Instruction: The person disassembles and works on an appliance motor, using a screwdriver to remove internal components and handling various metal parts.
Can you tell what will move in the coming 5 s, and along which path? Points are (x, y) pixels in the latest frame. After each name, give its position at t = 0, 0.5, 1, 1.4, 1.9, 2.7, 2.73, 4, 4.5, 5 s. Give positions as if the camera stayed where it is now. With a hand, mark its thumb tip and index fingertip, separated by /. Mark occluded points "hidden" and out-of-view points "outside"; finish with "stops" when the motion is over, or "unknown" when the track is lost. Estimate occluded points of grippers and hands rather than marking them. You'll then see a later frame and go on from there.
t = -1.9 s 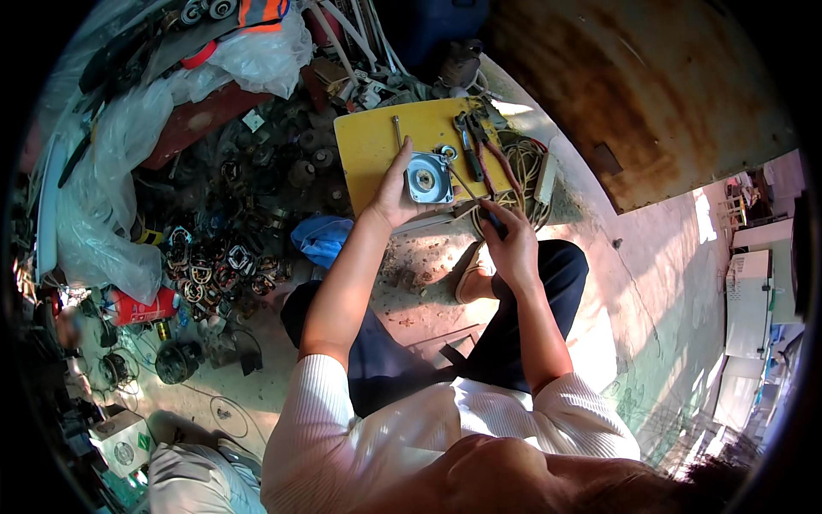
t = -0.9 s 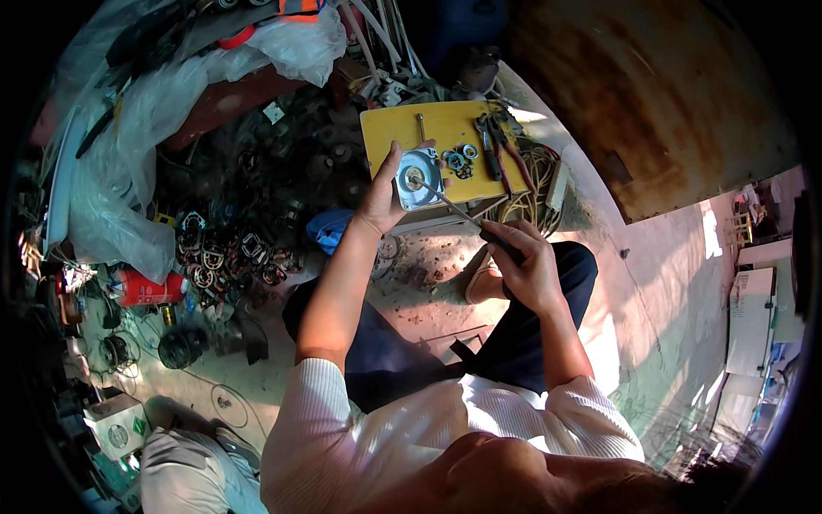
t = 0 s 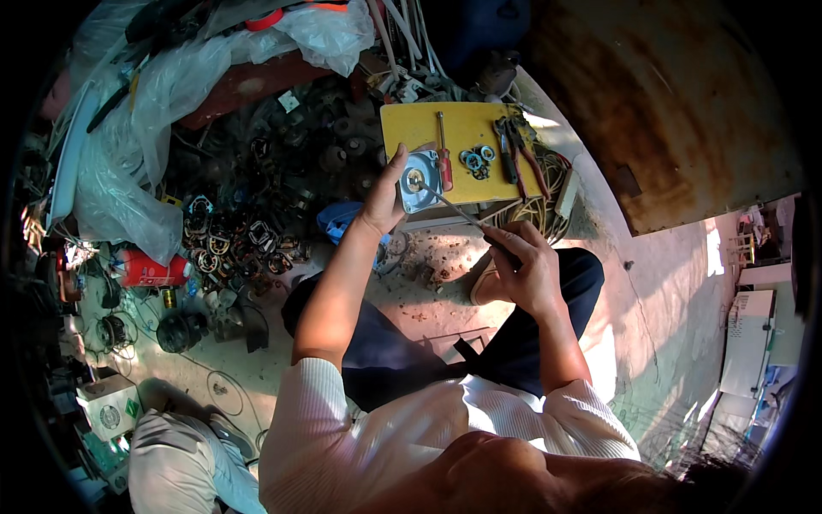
silver square motor end cover: (417, 181) (423, 185) (432, 176) (453, 203) (426, 190) (393, 173) (393, 172) (406, 186) (404, 177) (408, 183)
long black-handled screwdriver: (478, 225) (477, 226) (510, 187) (455, 191) (492, 141) (462, 221) (462, 221) (457, 231) (455, 223) (456, 230)
left hand: (394, 142)/(435, 146) (398, 143)/(444, 160) (408, 138)/(449, 152) (442, 158)/(474, 179) (400, 149)/(440, 166) (356, 140)/(406, 143) (355, 141)/(405, 142) (371, 144)/(426, 155) (369, 149)/(412, 143) (367, 143)/(426, 151)
right hand: (498, 253)/(490, 229) (495, 249)/(488, 227) (505, 216)/(506, 209) (470, 213)/(470, 194) (485, 167)/(495, 162) (477, 250)/(470, 219) (477, 252)/(469, 221) (480, 259)/(464, 229) (474, 259)/(466, 228) (487, 256)/(465, 230)

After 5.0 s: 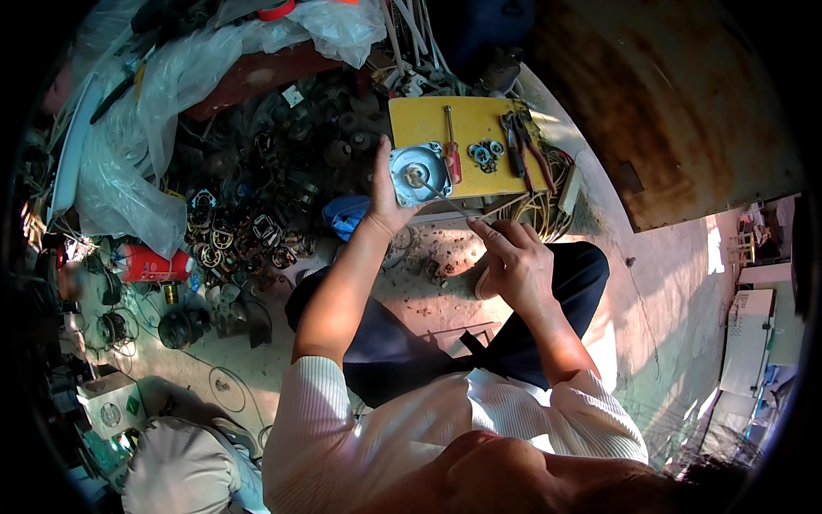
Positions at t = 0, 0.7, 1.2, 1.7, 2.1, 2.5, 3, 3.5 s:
silver square motor end cover: (419, 175) (424, 180) (426, 186) (422, 190) (418, 183) (429, 193) (431, 196) (450, 244)
long black-handled screwdriver: (467, 221) (477, 225) (487, 218) (479, 227) (476, 234) (485, 224) (488, 234) (512, 271)
left hand: (378, 134)/(436, 143) (400, 136)/(452, 152) (415, 142)/(449, 154) (408, 140)/(448, 157) (394, 139)/(442, 154) (426, 160)/(456, 164) (441, 179)/(456, 169) (456, 265)/(467, 225)
right hand: (497, 247)/(477, 221) (494, 257)/(484, 225) (515, 243)/(501, 221) (513, 261)/(494, 232) (509, 260)/(493, 234) (511, 256)/(498, 227) (510, 263)/(500, 234) (520, 284)/(515, 267)

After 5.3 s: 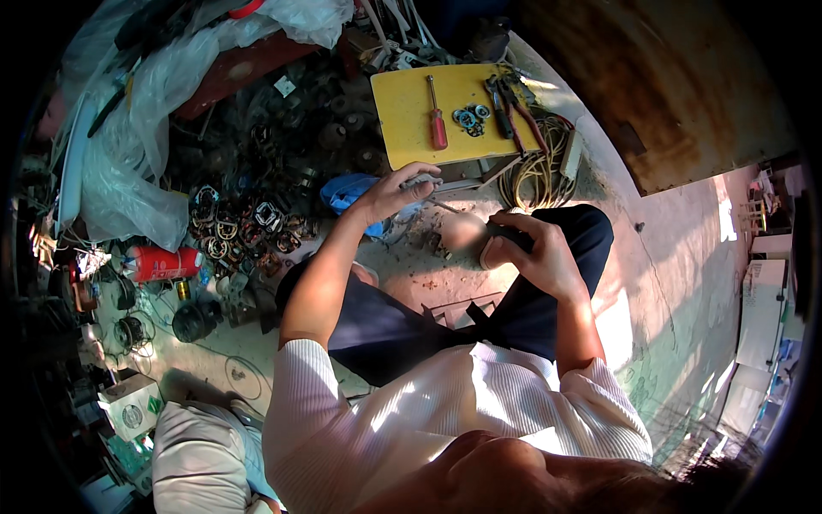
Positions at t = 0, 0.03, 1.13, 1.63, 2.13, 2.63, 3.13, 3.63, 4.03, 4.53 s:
silver square motor end cover: (419, 185) (420, 191) (323, 239) (330, 240) hidden hidden hidden hidden hidden hidden
long black-handled screwdriver: (485, 224) (490, 229) (498, 251) (490, 243) (488, 239) (556, 68) (542, 63) (551, 76) (544, 72) (537, 67)
left hand: (429, 183)/(436, 171) (434, 203)/(438, 178) (317, 225)/(317, 238) (334, 235)/(330, 244) (324, 200)/(317, 201) (332, 167)/(327, 165) (339, 171)/(335, 160) (363, 162)/(355, 148) (364, 150)/(357, 138) (367, 144)/(361, 134)
right hand: (504, 245)/(501, 223) (506, 248)/(503, 227) (511, 260)/(507, 245) (505, 252)/(500, 239) (506, 249)/(500, 231) (554, 84)/(549, 78) (538, 70)/(535, 72) (551, 76)/(547, 75) (546, 71)/(542, 70) (541, 68)/(535, 66)

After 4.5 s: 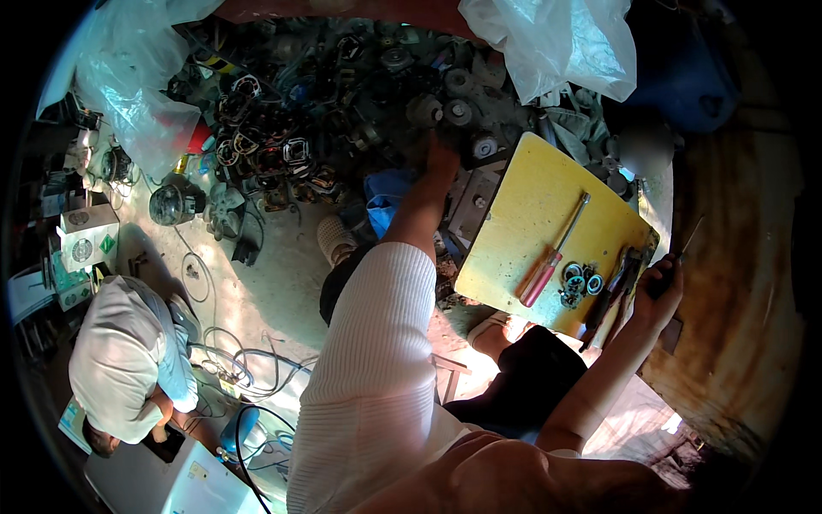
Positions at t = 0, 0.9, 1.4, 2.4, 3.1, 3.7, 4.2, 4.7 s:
long black-handled screwdriver: (676, 258) (681, 279) (658, 279) (531, 240) (532, 236) (575, 251) (555, 309) (478, 330)
gray round appliance motor: (441, 141) (429, 151) (423, 296) (514, 297) (504, 281) (532, 299) (553, 349) (442, 385)
left hand: (455, 144)/(457, 129) (428, 166)/(421, 135) (414, 259)/(399, 215) (455, 277)/(434, 232) (451, 253)/(460, 239) (476, 280)/(470, 241) (524, 329)/(494, 237) (394, 340)/(448, 309)
right hand: (677, 263)/(675, 255) (681, 278)/(679, 275) (645, 277)/(633, 286) (508, 270)/(531, 254) (506, 268)/(541, 231) (535, 274)/(537, 257) (573, 289)/(553, 280) (476, 352)/(459, 331)

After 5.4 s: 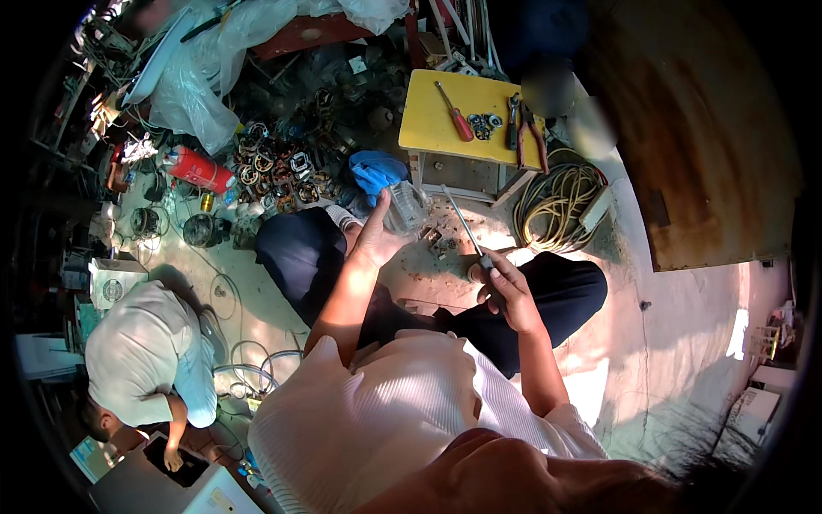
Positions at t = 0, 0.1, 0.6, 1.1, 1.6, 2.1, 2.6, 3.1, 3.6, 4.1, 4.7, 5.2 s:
long black-handled screwdriver: (478, 252) (477, 262) (459, 274) (449, 270) (442, 261) (436, 259) (442, 254) (458, 254) (498, 177) (452, 114) (458, 105) (450, 115)
gray round appliance motor: (403, 208) (405, 213) (400, 215) (405, 223) (408, 228) (416, 238) (419, 236) (416, 232) (418, 232) (428, 236) stops
left hand: (380, 191)/(406, 190) (381, 194)/(408, 193) (377, 198)/(404, 197) (377, 203)/(410, 207) (403, 211)/(412, 212) (410, 217)/(409, 227) (409, 216)/(417, 225) (402, 213)/(420, 219) (402, 214)/(423, 224) (409, 216)/(427, 230) (418, 216)/(437, 222) (427, 219)/(439, 231)
right hand: (494, 271)/(483, 252) (489, 280)/(478, 261) (466, 296)/(466, 272) (455, 290)/(453, 265) (451, 286)/(448, 262) (447, 273)/(443, 256) (447, 269)/(443, 254) (459, 266)/(462, 248) (494, 197)/(497, 170) (452, 136)/(446, 119) (456, 129)/(453, 114) (457, 196)/(445, 184)

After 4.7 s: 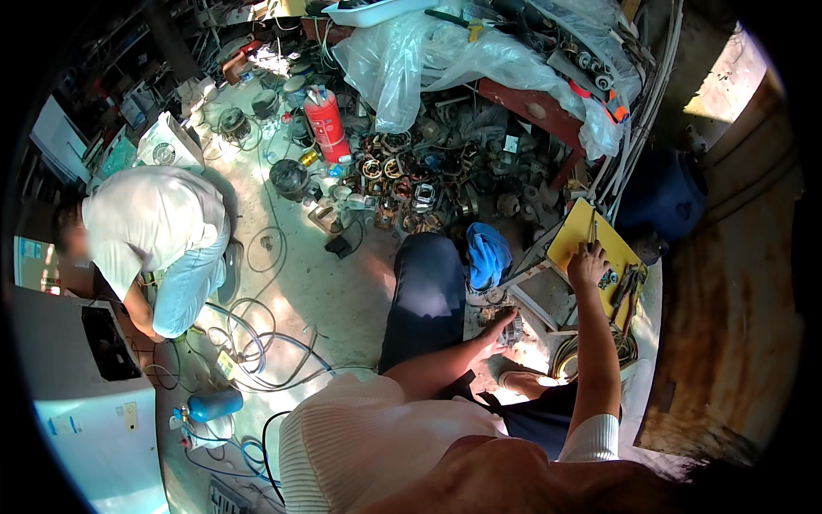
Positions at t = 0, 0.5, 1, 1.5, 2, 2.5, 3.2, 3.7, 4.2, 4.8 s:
gray round appliance motor: (509, 328) (510, 332) (494, 333) (482, 334) (471, 333) (533, 306) (566, 239) (570, 247) (564, 227) (562, 224)
ratchet wrench with dark handle: (622, 285) (622, 285) (622, 285) (622, 285) (622, 285) (622, 285) (616, 286) (625, 273) (599, 251) (598, 259)
left hand: (514, 309)/(514, 319) (522, 316)/(513, 327) (505, 319)/(505, 327) (493, 320)/(485, 329) (484, 319)/(479, 328) (546, 307)/(539, 293) (564, 218)/(569, 229) (577, 246)/(571, 234) (573, 223)/(567, 215) (573, 231)/(560, 208)
right hand: (579, 257)/(582, 244) (556, 312)/(554, 298) (524, 345)/(522, 346) (518, 350)/(515, 353) (556, 350)/(566, 346) (628, 310)/(633, 306) (615, 280)/(619, 286) (623, 264)/(621, 269) (593, 253)/(591, 241) (591, 252)/(586, 241)

